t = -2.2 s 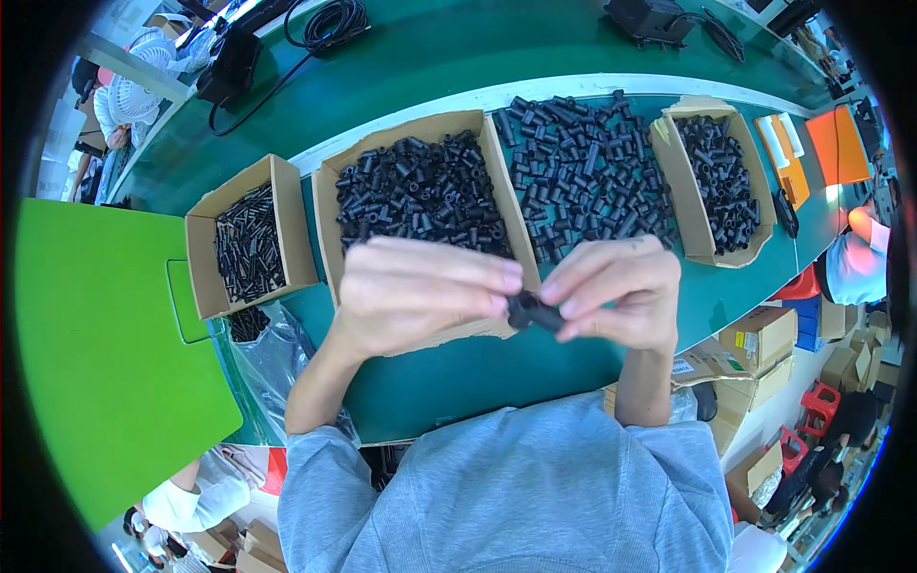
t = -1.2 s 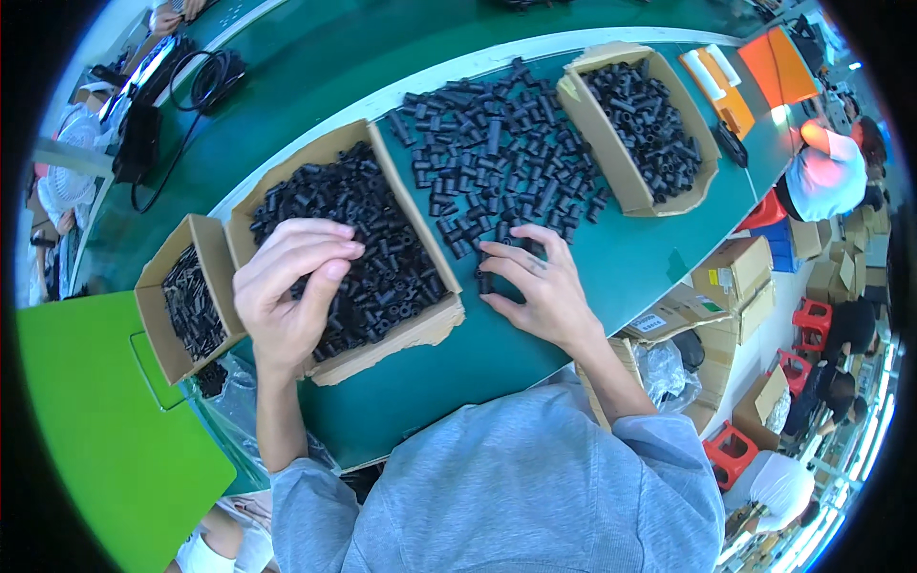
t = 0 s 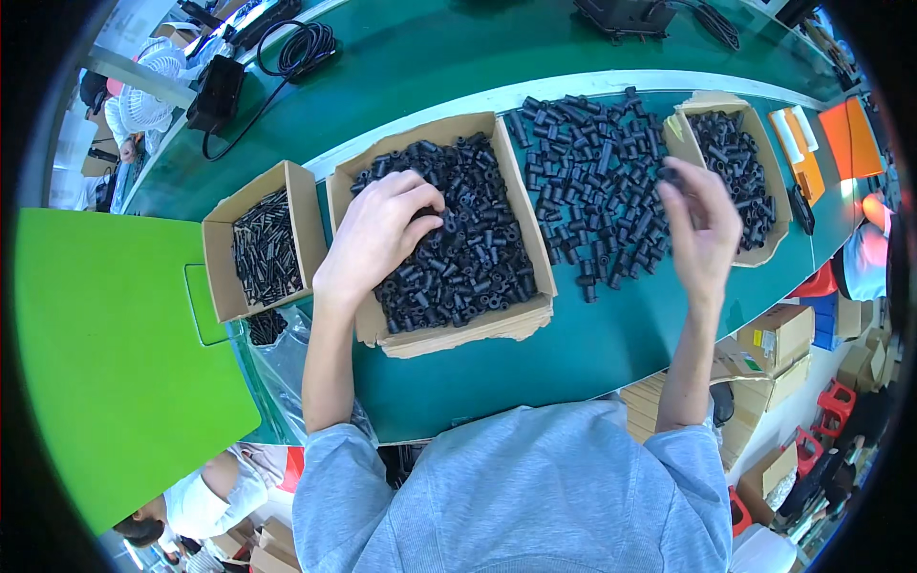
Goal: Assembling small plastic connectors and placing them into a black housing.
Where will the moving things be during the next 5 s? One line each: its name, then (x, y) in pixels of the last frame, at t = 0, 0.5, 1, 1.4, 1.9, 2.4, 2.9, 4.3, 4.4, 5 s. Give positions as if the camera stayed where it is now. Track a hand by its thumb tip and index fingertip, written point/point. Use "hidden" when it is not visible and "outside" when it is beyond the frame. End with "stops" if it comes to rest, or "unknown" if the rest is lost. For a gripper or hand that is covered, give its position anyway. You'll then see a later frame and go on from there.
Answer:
black T-shaped plastic connector: (671, 176) (523, 221) (481, 200) (376, 155) (363, 150) (435, 185) (428, 176) (428, 155) (432, 157) (457, 176)
black HME housing: hidden (472, 18) (472, 18) (473, 18) (667, 328) (473, 386) stops
small black plastic insert: (428, 215) (449, 204) hidden hidden hidden hidden hidden hidden hidden hidden
left hand: (433, 229)/(433, 201) (442, 216)/(445, 189) (456, 210)/(462, 182) (360, 167)/(361, 148) (343, 167)/(343, 145) (421, 205)/(413, 172) (413, 190)/(407, 164) (399, 172)/(415, 160) (404, 171)/(420, 159) (442, 200)/(437, 168)
right hand: (663, 188)/(671, 161) (527, 234)/(521, 192) (484, 220)/(480, 186) (506, 15)/outside (754, 285)/(768, 277) (571, 316)/(581, 303) (473, 247)/(468, 234) (518, 271)/(506, 256) (505, 290)/(496, 268) (551, 226)/(535, 205)

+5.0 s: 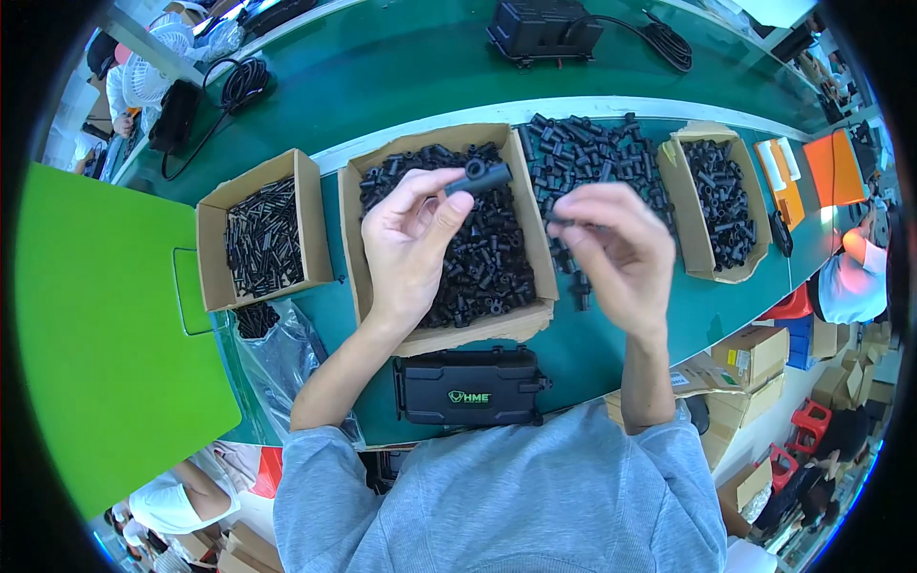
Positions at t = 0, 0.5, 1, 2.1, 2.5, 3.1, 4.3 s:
black T-shaped plastic connector: (480, 178) (526, 224) (538, 239) (557, 262) (561, 268) (630, 318) (581, 360)
black HME housing: (467, 388) (467, 388) (467, 388) (467, 388) (467, 388) (470, 386) (506, 357)
left hand: (465, 199)/(460, 169) (512, 249)/(506, 208) (521, 264)/(523, 232) (535, 289)/(532, 259) (539, 297)/(540, 265) (493, 386)/(502, 354) (513, 378)/(543, 318)
right hand: (564, 231)/(555, 210) (569, 234)/(569, 194) (562, 254)/(570, 205) (564, 270)/(585, 248) (544, 296)/(578, 236) (623, 344)/(655, 300) (593, 385)/(599, 357)

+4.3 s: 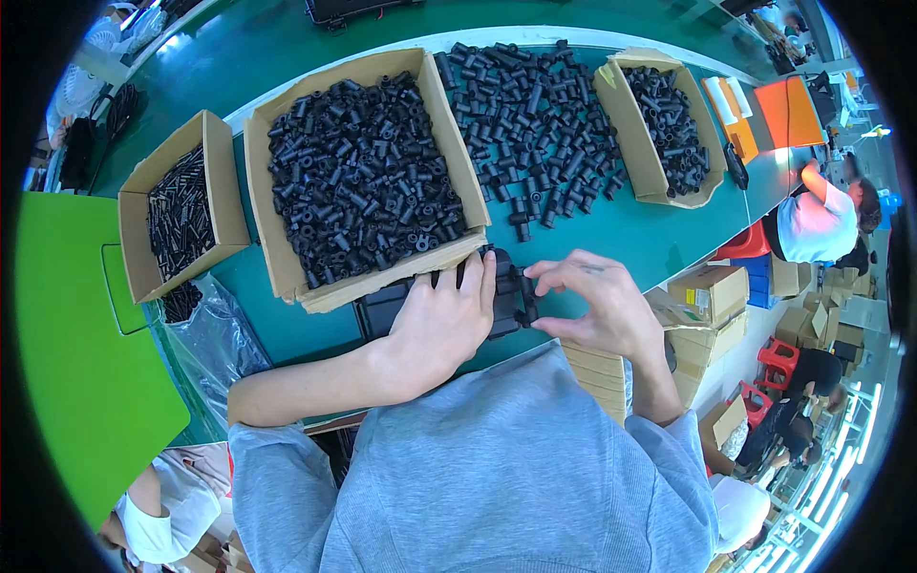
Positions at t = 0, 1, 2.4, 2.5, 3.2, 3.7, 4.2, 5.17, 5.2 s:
black T-shaped plastic connector: (529, 298) (524, 305) (516, 309) (515, 308) (516, 310) (514, 314) (512, 322) stops
left hand: (456, 328)/(480, 256) (460, 349)/(490, 257) (497, 295)/(520, 277) (493, 295)/(518, 276) (502, 303)/(518, 280) (511, 303)/(520, 283) stops
right hand: (546, 325)/(548, 292) (527, 327)/(533, 294) (519, 335)/(529, 306) (519, 333)/(527, 296) (512, 328)/(522, 302) (505, 330)/(524, 312) (522, 307)/(520, 286) stops

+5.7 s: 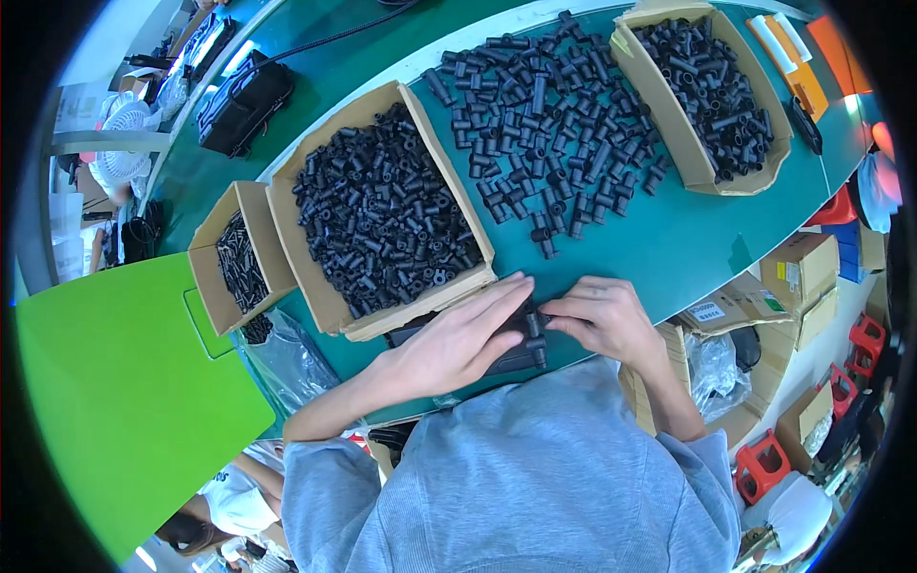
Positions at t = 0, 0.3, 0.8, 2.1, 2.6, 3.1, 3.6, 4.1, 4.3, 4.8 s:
black T-shaped plastic connector: (536, 340) (537, 339) (596, 234) hidden hidden hidden hidden hidden hidden hidden
black HME housing: (466, 344) (473, 345) (497, 256) hidden hidden hidden hidden hidden hidden hidden
black HME housing: hidden hidden hidden hidden outside outside outside outside outside (509, 331)
left hand: (516, 345)/(528, 287) (455, 392)/(451, 309) (468, 362)/(423, 201) (303, 7)/outside (249, 386)/(247, 380) (307, 161)/(305, 148) (373, 187)/(375, 178) (369, 186)/(371, 180) (360, 185)/(361, 180) (405, 237)/(405, 222)
right hand: (551, 329)/(550, 310) (554, 329)/(550, 312) (628, 279)/(629, 258) (635, 266)/(624, 255) (614, 272)/(613, 271) (616, 266)/(611, 261) (607, 217)/(604, 213) outside (594, 35)/(592, 6) (589, 330)/(571, 317)

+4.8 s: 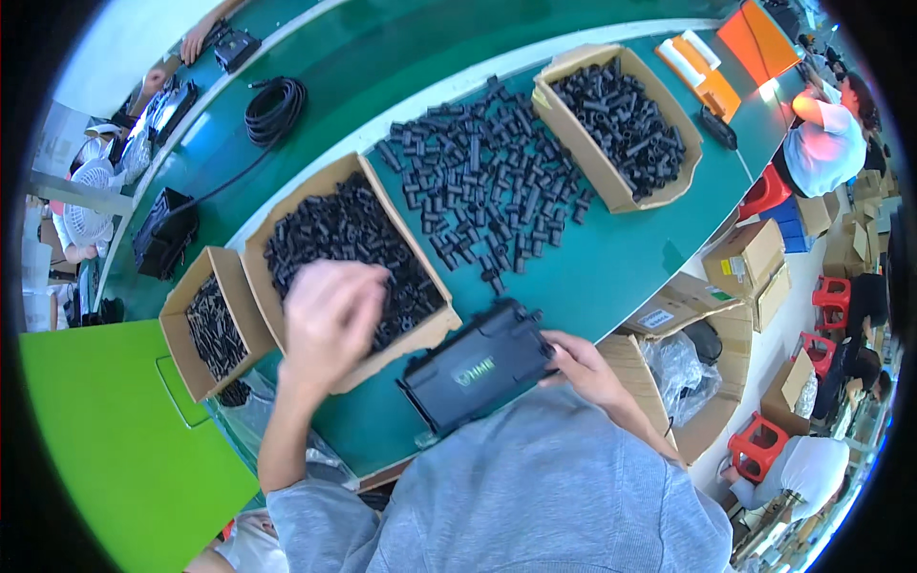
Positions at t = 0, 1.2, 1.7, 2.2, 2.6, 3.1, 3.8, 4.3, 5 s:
black T-shaped plastic connector: (491, 275) (494, 277) (489, 296) (476, 294) (501, 286) (522, 309) (510, 313) (508, 323) (501, 340)
black HME housing: (476, 368) (456, 368) stops
left hand: (373, 292)/(373, 278) (499, 391)/(501, 359) (488, 315)/(458, 295) (482, 300)/(463, 294) (478, 306)/(487, 282) (504, 339)/(510, 323) (499, 338)/(498, 306) (496, 338)/(497, 295) (454, 314)/(505, 316)
right hand: (549, 354)/(530, 347) (517, 292)/(503, 266) (509, 318)/(494, 272) (501, 317)/(483, 271) (506, 314)/(507, 264) (524, 339)/(524, 299) (520, 335)/(511, 297) (525, 352)/(517, 303) (524, 363)/(488, 335)

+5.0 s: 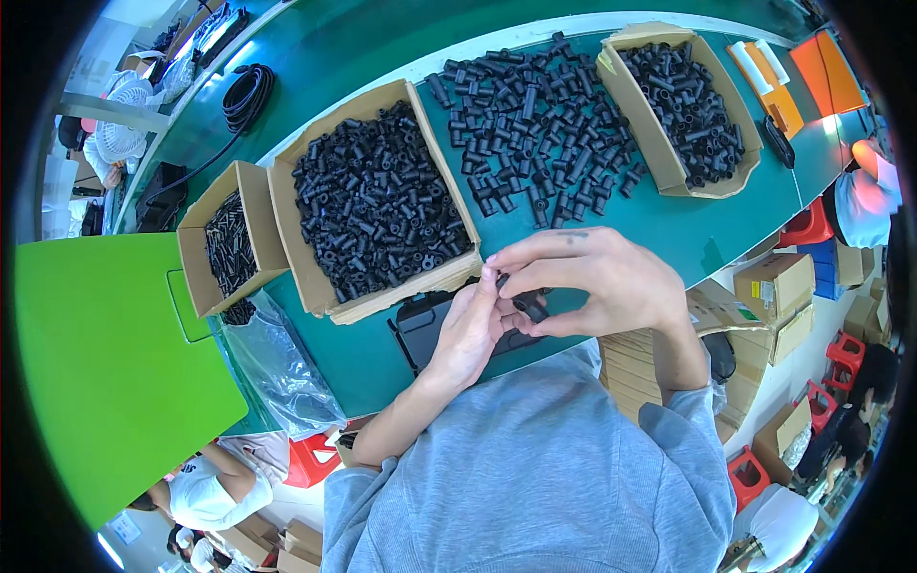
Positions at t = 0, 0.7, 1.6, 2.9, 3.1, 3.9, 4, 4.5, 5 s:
black T-shaped plastic connector: (521, 299) (525, 289) (540, 285) (552, 310) stops
left hand: (478, 262)/(530, 275) (511, 287)/(522, 272) (524, 313)/(535, 282) (512, 304)/(518, 294) (514, 299)/(518, 288) (515, 301)/(519, 289) (516, 300)/(518, 289) (516, 303)/(518, 290) (530, 303)/(530, 283)
right hand: (540, 328)/(510, 289) (528, 315)/(516, 271) (546, 320)/(542, 284) (572, 339)/(554, 311) (569, 341)/(551, 312) (564, 340)/(542, 313) (563, 340)/(539, 310) (553, 336)/(556, 301) (556, 330)/(576, 304)

